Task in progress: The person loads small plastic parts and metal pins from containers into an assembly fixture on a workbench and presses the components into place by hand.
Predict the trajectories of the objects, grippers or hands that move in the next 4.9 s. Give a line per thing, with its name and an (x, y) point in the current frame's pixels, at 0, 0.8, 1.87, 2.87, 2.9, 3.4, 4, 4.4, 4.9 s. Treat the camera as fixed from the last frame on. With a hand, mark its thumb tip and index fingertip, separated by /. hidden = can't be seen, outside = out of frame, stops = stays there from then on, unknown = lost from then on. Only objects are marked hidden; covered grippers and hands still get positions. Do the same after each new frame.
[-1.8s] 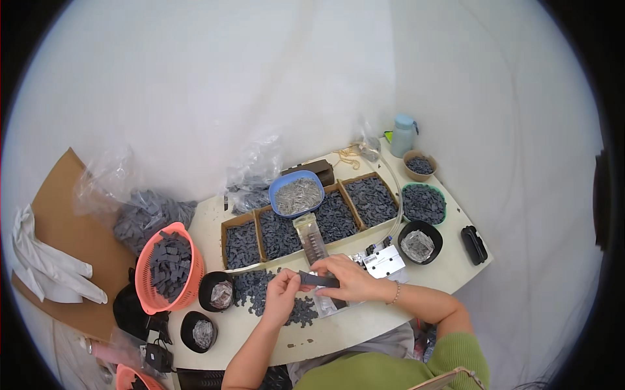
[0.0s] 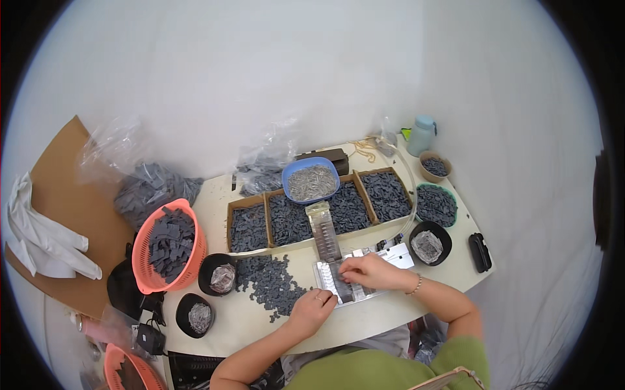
left hand: (328, 306)/(334, 298) (292, 257)/(296, 252) (329, 308)/(336, 294) (317, 281)/(317, 278) (318, 281)/(317, 278) (332, 303)/(336, 288) (283, 278)/(278, 274) (278, 270)/(275, 267) (285, 280)/(284, 276)
right hand: (347, 276)/(342, 272) (346, 308)/(339, 297) (354, 217)/(351, 214) (341, 298)/(331, 290) (342, 300)/(332, 291) (343, 270)/(333, 267) (304, 282)/(300, 274) (300, 285)/(294, 278) (303, 284)/(302, 279)

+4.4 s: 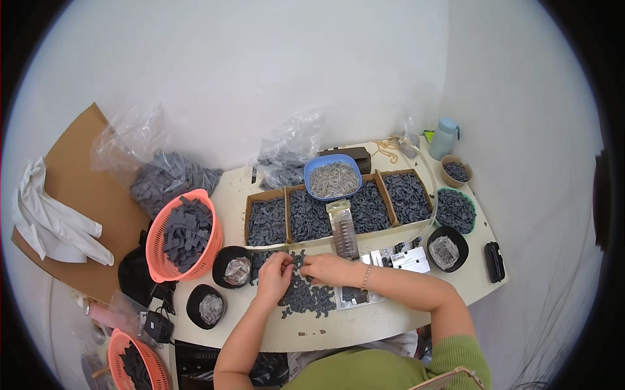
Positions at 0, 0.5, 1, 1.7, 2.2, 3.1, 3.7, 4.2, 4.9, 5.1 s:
left hand: (292, 265)/(290, 262) (299, 276)/(298, 273) (320, 284)/(322, 281) (326, 282)/(327, 279) (325, 282)/(326, 280) (332, 275)/(334, 271) (339, 284)/(345, 274) (339, 277)/(340, 271) (333, 296)/(339, 283) (304, 267)/(307, 260)
right hand: (313, 282)/(308, 275) (316, 281)/(316, 276) (348, 285)/(346, 281) (353, 296)/(346, 278) (349, 297)/(344, 277) (343, 304)/(348, 273) (389, 267)/(390, 260) (346, 277)/(348, 270) (351, 283)/(346, 277) (352, 290)/(345, 282)

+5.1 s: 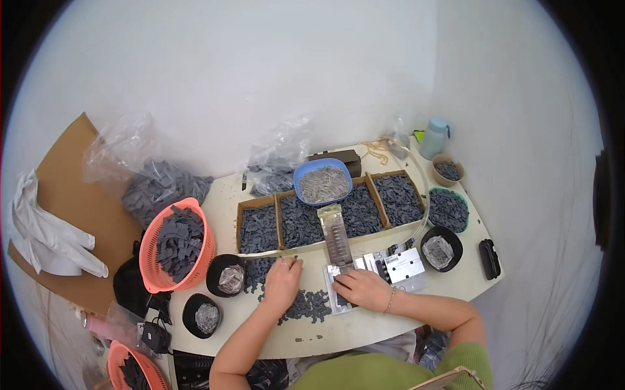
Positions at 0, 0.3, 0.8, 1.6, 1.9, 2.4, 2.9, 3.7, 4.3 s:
left hand: (298, 273)/(300, 265) (303, 276)/(303, 272) (337, 284)/(336, 275) (255, 294)/(249, 284) (209, 308)/(205, 303) (204, 314)/(201, 312) (202, 305)/(199, 306) (347, 313)/(347, 299) (229, 275)/(225, 273)
right hand: (347, 294)/(339, 286) (398, 242)/(393, 235) (441, 213)/(442, 211) (339, 277)/(346, 271) (343, 279)/(342, 275) (421, 243)/(417, 239) (434, 255)/(435, 253) (368, 287)/(369, 284) (356, 225)/(354, 223)

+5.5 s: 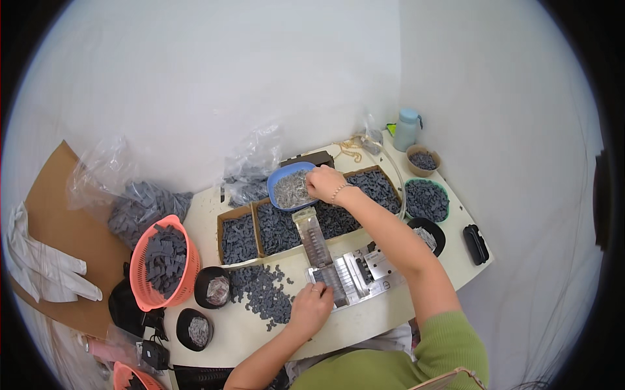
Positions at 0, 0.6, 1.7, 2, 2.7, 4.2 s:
left hand: (329, 298)/(330, 292) (325, 302)/(324, 286) (338, 306)/(327, 279) (334, 309)/(330, 285) (340, 301)/(326, 274) (335, 309)/(322, 281)
right hand: (311, 189)/(313, 187) (335, 281)/(331, 277) (347, 284)/(336, 276) (348, 277)/(334, 269) (347, 279)/(333, 273) (312, 224)/(309, 202)

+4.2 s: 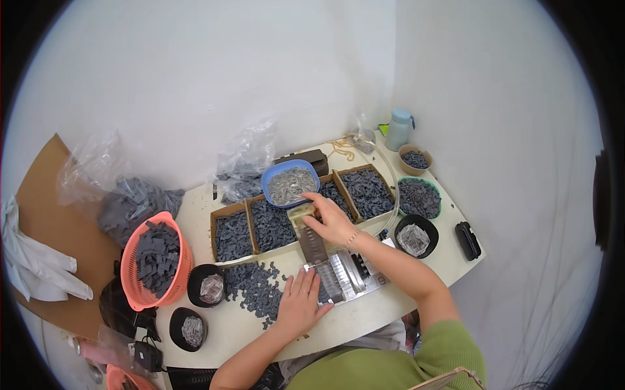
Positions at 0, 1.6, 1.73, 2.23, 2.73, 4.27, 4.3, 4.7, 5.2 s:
hinged metal fixture lid: (307, 233) (306, 240) (327, 278) (325, 284) (306, 235) stops
left hand: (330, 306)/(316, 278) (320, 306)/(318, 298) (305, 307)/(305, 299) (292, 303)/(295, 293) (311, 313)/(321, 296) (325, 305)/(322, 300) (325, 305)/(322, 300) (213, 235)/(212, 233) (235, 232)/(238, 224)
right hand: (306, 221)/(303, 199) (312, 234)/(309, 205) (327, 275)/(318, 260) (334, 332)/(324, 314) (330, 330)/(321, 313) (334, 209)/(328, 191) (341, 201)/(336, 186) (365, 212)/(365, 204) (361, 203)/(359, 199)

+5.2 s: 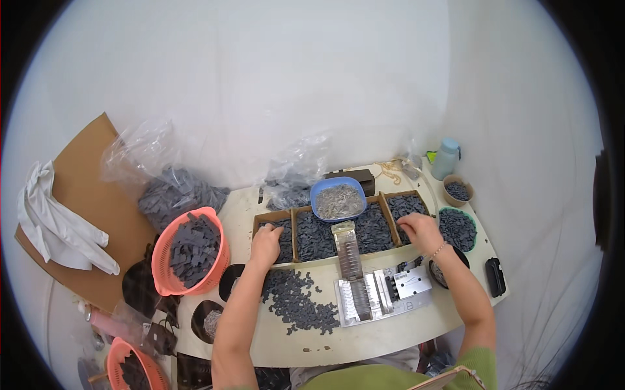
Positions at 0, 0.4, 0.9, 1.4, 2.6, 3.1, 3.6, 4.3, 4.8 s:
left hand: (277, 237)/(280, 230) (287, 237)/(286, 233) (347, 331)/(353, 320) (309, 245)/(314, 243) (352, 318)/(349, 312) (347, 323)/(349, 311) (316, 299)/(325, 291) (352, 312)/(351, 302) (295, 290)/(299, 280)
right hand: (403, 228)/(401, 224) (375, 271)/(370, 268) (360, 308)/(356, 304) (361, 325)/(353, 316) (357, 302)/(357, 299) (356, 306)/(355, 303) (360, 318)/(351, 306) (344, 288)/(339, 285) (319, 294)/(318, 289)

